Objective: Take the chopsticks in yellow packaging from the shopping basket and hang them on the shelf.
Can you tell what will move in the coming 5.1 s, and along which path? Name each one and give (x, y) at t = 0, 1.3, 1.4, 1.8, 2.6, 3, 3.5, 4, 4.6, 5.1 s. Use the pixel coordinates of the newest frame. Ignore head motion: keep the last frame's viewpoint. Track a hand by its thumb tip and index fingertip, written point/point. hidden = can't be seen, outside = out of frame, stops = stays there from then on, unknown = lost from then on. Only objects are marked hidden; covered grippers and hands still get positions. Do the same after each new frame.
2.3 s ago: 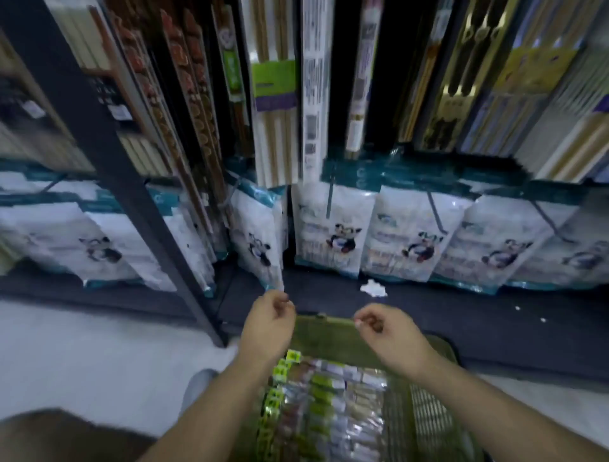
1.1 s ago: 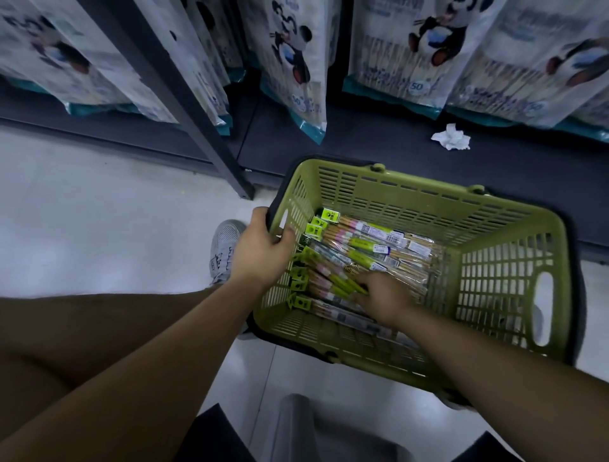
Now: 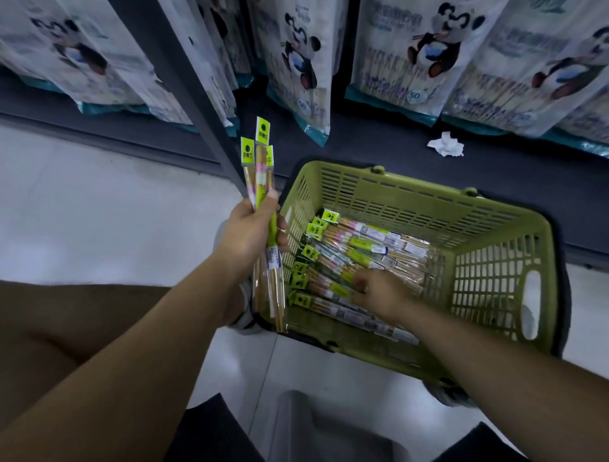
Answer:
bunch of yellow-tagged chopstick packs: (267, 233) (307, 234) (308, 235) (276, 221) (277, 218) (276, 217) (276, 214) (312, 232) (280, 229) (275, 223)
left hand: (273, 189)/(277, 211) (317, 207)/(326, 200) (315, 206)/(326, 207) (283, 205)/(288, 201) (288, 214)/(288, 199) (288, 213)/(289, 199) (286, 213)/(289, 197) (314, 210)/(326, 202) (292, 211)/(290, 201) (290, 210)/(288, 200)
right hand: (350, 298)/(355, 292) (321, 229)/(333, 230) (321, 230)/(327, 238) (359, 272)/(364, 261) (353, 275)/(358, 256) (368, 257)/(371, 244) (368, 251)/(372, 241) (314, 230)/(326, 220) (376, 245)/(377, 237) (367, 243)/(371, 239)

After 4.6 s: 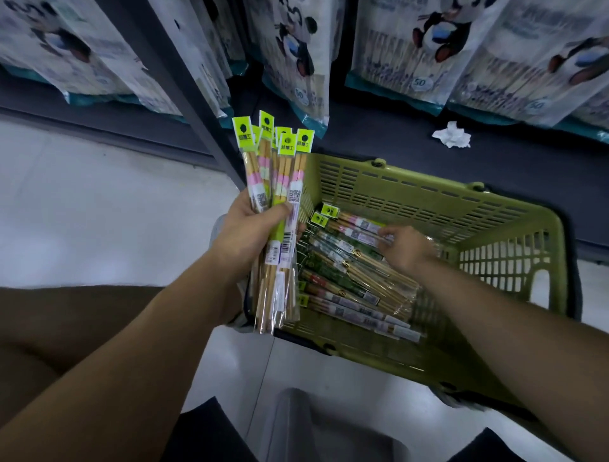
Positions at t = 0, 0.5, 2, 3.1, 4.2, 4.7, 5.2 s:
bunch of yellow-tagged chopstick packs: (276, 227) (271, 220) (355, 227) hidden hidden hidden hidden
left hand: (289, 208)/(287, 197) (286, 207)/(284, 196) (376, 193)/(381, 181) unknown
right hand: (377, 241)/(379, 233) (368, 238)/(372, 235) (349, 221)/(363, 207) unknown

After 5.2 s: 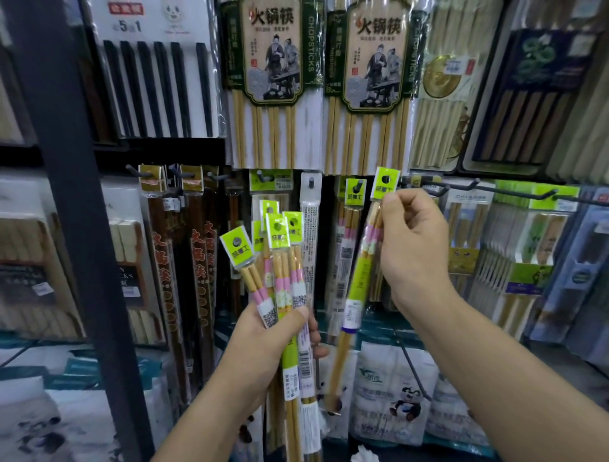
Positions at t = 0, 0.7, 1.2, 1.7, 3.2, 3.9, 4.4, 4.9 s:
bunch of yellow-tagged chopstick packs: (285, 333) (290, 336) (299, 340) (288, 330) (292, 332) (290, 334) (293, 327) (295, 326)
yellow-tagged chopstick pack: (359, 286) (358, 283) (349, 232) (349, 232) hidden hidden hidden hidden
yellow-tagged chopstick pack: hidden hidden (319, 335) (362, 282) hidden hidden hidden hidden
yellow-tagged chopstick pack: hidden hidden hidden hidden (352, 294) (349, 238) (349, 238) hidden
yellow-tagged chopstick pack: hidden hidden hidden hidden hidden (303, 343) (329, 322) (358, 297)
left hand: (305, 307)/(308, 311) (312, 312)/(306, 306) (322, 317)/(317, 298) (311, 315)/(299, 295) (317, 306)/(310, 299) (338, 319)/(320, 298) (309, 296)/(317, 287) (309, 301)/(312, 299)
right hand: (390, 193)/(380, 207) (365, 199)/(357, 220) (315, 246)/(313, 263) (371, 190)/(360, 209) (362, 199)/(351, 224) (310, 266)/(318, 275) (338, 236)/(335, 245) (363, 202)/(352, 224)

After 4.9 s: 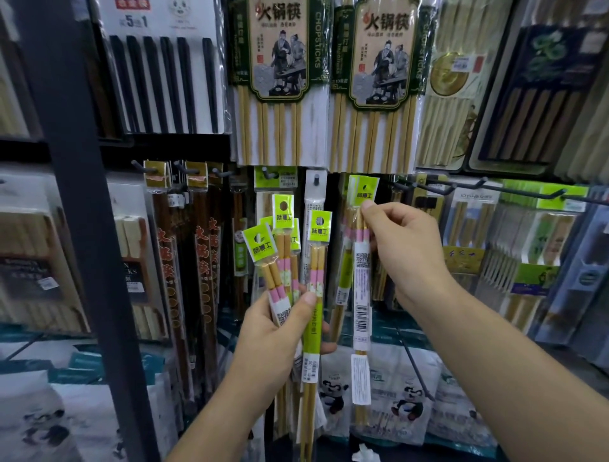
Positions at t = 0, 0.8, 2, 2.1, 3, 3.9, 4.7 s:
bunch of yellow-tagged chopstick packs: (299, 324) (301, 324) (300, 334) (304, 333) (310, 333) (301, 331) (299, 327)
yellow-tagged chopstick pack: (362, 295) (345, 271) hidden hidden hidden hidden hidden
yellow-tagged chopstick pack: (312, 333) (316, 333) (365, 271) (360, 287) (360, 287) hidden hidden
yellow-tagged chopstick pack: hidden hidden hidden hidden (332, 339) (352, 283) hidden
left hand: (313, 298)/(316, 297) (313, 295)/(316, 294) (304, 284)/(318, 299) (310, 288)/(321, 298) (331, 297)/(335, 276) (319, 291)/(320, 299) (304, 291)/(321, 284)
right hand: (368, 200)/(357, 222) (362, 204)/(364, 228) (368, 206)/(370, 224) (354, 226)/(360, 241) (324, 261)/(331, 266) (365, 198)/(360, 217) (361, 204)/(349, 226)

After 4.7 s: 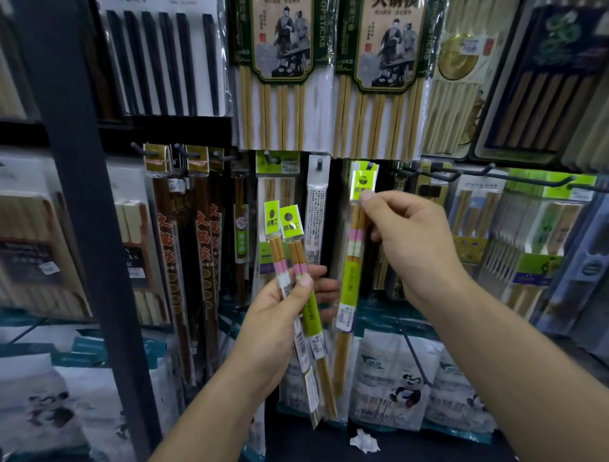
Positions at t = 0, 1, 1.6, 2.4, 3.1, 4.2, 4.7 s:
yellow-tagged chopstick pack: (350, 281) (351, 259) hidden hidden hidden hidden hidden
yellow-tagged chopstick pack: hidden (315, 315) (351, 276) (357, 260) (362, 261) hidden hidden
yellow-tagged chopstick pack: hidden hidden (298, 321) (304, 311) (316, 308) (356, 270) (357, 259)
left hand: (306, 277)/(323, 271) (330, 286)/(342, 268) (311, 279)/(337, 281) (298, 285)/(317, 295) (325, 284)/(340, 282) (362, 249)/(357, 240) (364, 211)/(340, 190)
right hand: (365, 189)/(352, 211) (347, 216)/(348, 227) (370, 181)/(365, 195) (375, 169)/(372, 186) (374, 175)/(367, 197) (373, 176)/(369, 195) (373, 212)/(373, 191)

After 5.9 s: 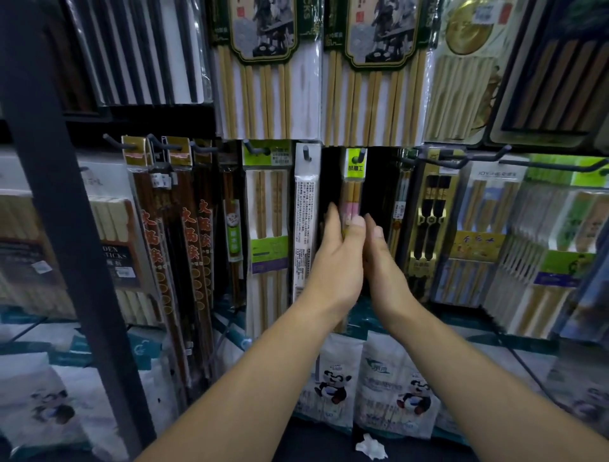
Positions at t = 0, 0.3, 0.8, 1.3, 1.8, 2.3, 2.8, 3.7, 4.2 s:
yellow-tagged chopstick pack: (350, 229) (344, 250) hidden hidden hidden hidden hidden hidden hidden
left hand: (356, 211)/(333, 194) (342, 377)/(351, 367) outside outside outside outside outside outside outside
right hand: (377, 224)/(365, 211) (380, 352)/(364, 361) outside outside outside outside outside outside outside

